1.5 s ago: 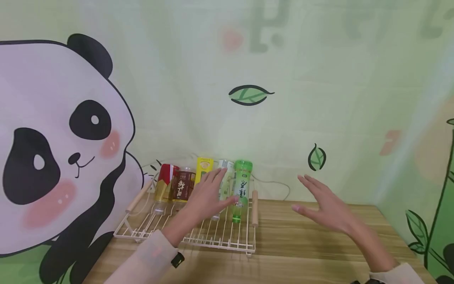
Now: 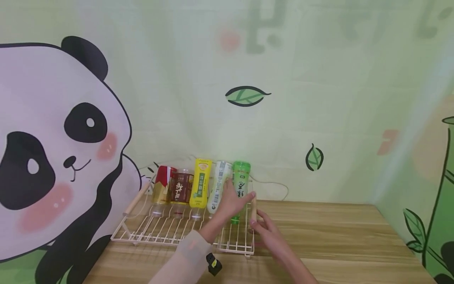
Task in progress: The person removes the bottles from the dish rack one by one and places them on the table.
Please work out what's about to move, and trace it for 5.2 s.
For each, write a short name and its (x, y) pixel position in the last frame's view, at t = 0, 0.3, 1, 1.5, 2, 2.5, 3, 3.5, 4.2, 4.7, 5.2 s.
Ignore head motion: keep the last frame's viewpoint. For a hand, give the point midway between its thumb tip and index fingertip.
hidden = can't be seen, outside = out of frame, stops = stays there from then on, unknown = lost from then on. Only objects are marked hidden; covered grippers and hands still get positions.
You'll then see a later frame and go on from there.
green tea bottle with green cap: (239, 188) (240, 187) (244, 188) (244, 187) (248, 183) (260, 186) (260, 199) (259, 205) (266, 208) (292, 202) (336, 193)
left hand: (238, 181) (238, 182) (238, 192) (238, 191) (240, 189) (246, 190) (250, 195) (252, 200) (257, 202) (232, 185) (218, 180)
right hand: (248, 208) (249, 209) (247, 209) (248, 210) (249, 210) (278, 183) (262, 195) (259, 199) (265, 202) (291, 199) (325, 190)

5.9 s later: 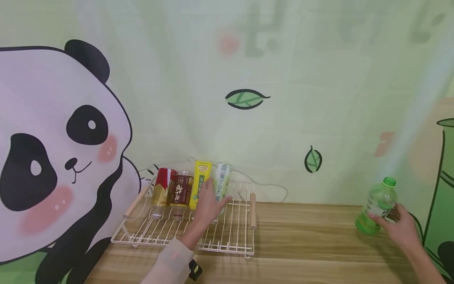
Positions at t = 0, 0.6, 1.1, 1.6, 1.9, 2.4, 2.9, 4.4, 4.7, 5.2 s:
green tea bottle with green cap: (377, 207) (382, 217) (379, 218) (380, 218) (378, 218) (382, 213) stops
white and pale green bottle: (221, 185) (221, 186) (222, 187) (221, 187) (222, 187) (221, 187) (226, 188) (261, 207) stops
left hand: (219, 183) (222, 188) (221, 190) (219, 192) (218, 193) (219, 195) (221, 193) (249, 203) (249, 204) (250, 207)
right hand: (363, 201) (368, 210) (368, 213) (367, 216) (367, 217) (363, 237) (335, 226) (259, 201) (257, 203) (256, 207)

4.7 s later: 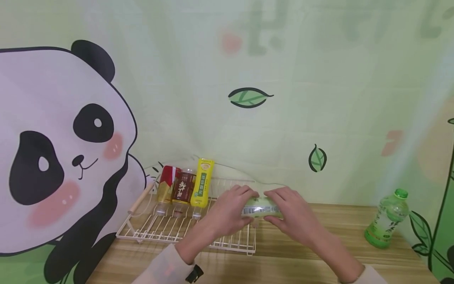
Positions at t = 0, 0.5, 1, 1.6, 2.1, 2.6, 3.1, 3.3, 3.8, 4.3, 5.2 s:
white and pale green bottle: (259, 207) (257, 208) (256, 211) (257, 212) (278, 203) (319, 197) (352, 197) (354, 201) (357, 213) stops
left hand: (251, 203) (252, 205) (253, 207) (253, 203) (230, 185) (207, 172) (202, 177) (203, 179) (203, 183) (202, 184) (203, 188)
right hand: (259, 202) (259, 205) (259, 207) (263, 209) (282, 202) (311, 198) (339, 195) (343, 200) (346, 210) stops

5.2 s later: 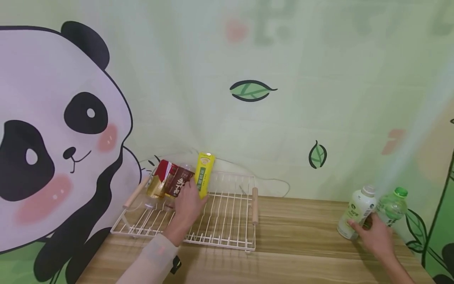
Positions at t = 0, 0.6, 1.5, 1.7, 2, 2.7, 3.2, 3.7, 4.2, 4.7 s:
white and pale green bottle: (358, 212) (357, 213) (367, 213) stops
yellow label bottle: (202, 177) (202, 178) (216, 175) (228, 179) (247, 187) (266, 212) (267, 217) (265, 220) (268, 217) (296, 205)
left hand: (201, 183) (201, 183) (209, 180) (218, 182) (232, 191) (250, 205) (252, 210) (253, 213) (252, 208) (213, 182)
right hand: (342, 210) (344, 215) (318, 210) (307, 203) (296, 192) (265, 203) (263, 209) (263, 212) (270, 210) (294, 202)

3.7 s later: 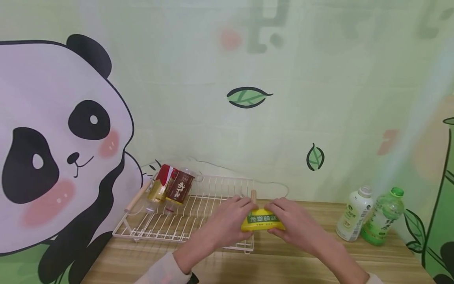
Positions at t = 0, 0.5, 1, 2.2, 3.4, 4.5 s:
yellow label bottle: (261, 219) (264, 216) (293, 206) (330, 211) (327, 211) (331, 213)
left hand: (251, 215) (250, 209) (212, 185) (181, 183) (180, 188) (182, 190)
right hand: (261, 213) (268, 212) (292, 203) (321, 210) (321, 213) (324, 223)

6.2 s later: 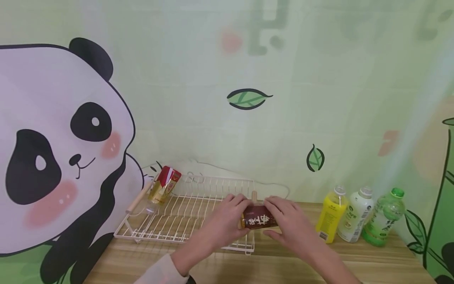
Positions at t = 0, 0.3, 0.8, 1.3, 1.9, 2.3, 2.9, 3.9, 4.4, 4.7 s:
dark brown label bottle: (258, 218) (259, 221) (260, 223) (261, 222) (277, 218) (290, 211) (298, 210) (301, 218) stops
left hand: (248, 212) (250, 214) (253, 216) (254, 213) (213, 184) (182, 179) (169, 185) (165, 187) (163, 191) (163, 194)
right hand: (258, 212) (257, 214) (259, 217) (259, 216) (271, 214) (284, 208) (293, 208) (295, 216) stops

